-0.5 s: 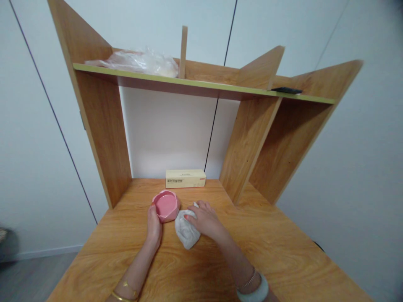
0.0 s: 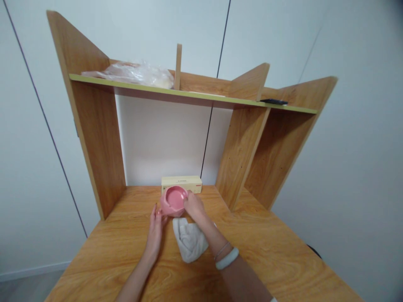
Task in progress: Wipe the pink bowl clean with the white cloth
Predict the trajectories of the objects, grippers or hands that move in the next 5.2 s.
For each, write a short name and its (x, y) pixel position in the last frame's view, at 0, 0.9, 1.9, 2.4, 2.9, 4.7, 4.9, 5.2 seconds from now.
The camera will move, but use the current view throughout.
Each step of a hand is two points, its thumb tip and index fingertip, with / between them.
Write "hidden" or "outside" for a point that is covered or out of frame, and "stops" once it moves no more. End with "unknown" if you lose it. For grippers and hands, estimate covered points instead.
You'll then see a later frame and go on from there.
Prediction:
pink bowl: (174, 200) (213, 202) stops
white cloth: (190, 240) (190, 240) (183, 189) (193, 218) (209, 234) (206, 232) stops
left hand: (159, 214)/(160, 205) (170, 228)/(177, 218) (178, 229)/(168, 208) (161, 230)/(162, 211) (171, 233)/(179, 227) (204, 266)/(210, 246) (206, 269)/(209, 248) (206, 270)/(209, 248)
right hand: (188, 199)/(186, 197) (217, 214)/(219, 219) (188, 169)/(192, 168) (209, 201)/(213, 201) (236, 228)/(239, 227) unknown

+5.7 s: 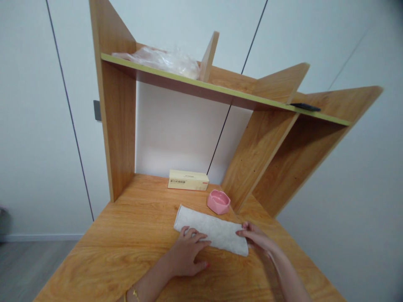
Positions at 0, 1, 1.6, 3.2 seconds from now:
white cloth: (212, 231) (194, 223) (192, 222) (225, 226)
left hand: (209, 269)/(213, 246) (171, 218)/(174, 212) (176, 219)/(180, 219) (178, 224)/(183, 224)
right hand: (237, 232)/(243, 228) (187, 209)/(190, 194) (207, 217)/(208, 211) (238, 226)/(240, 225)

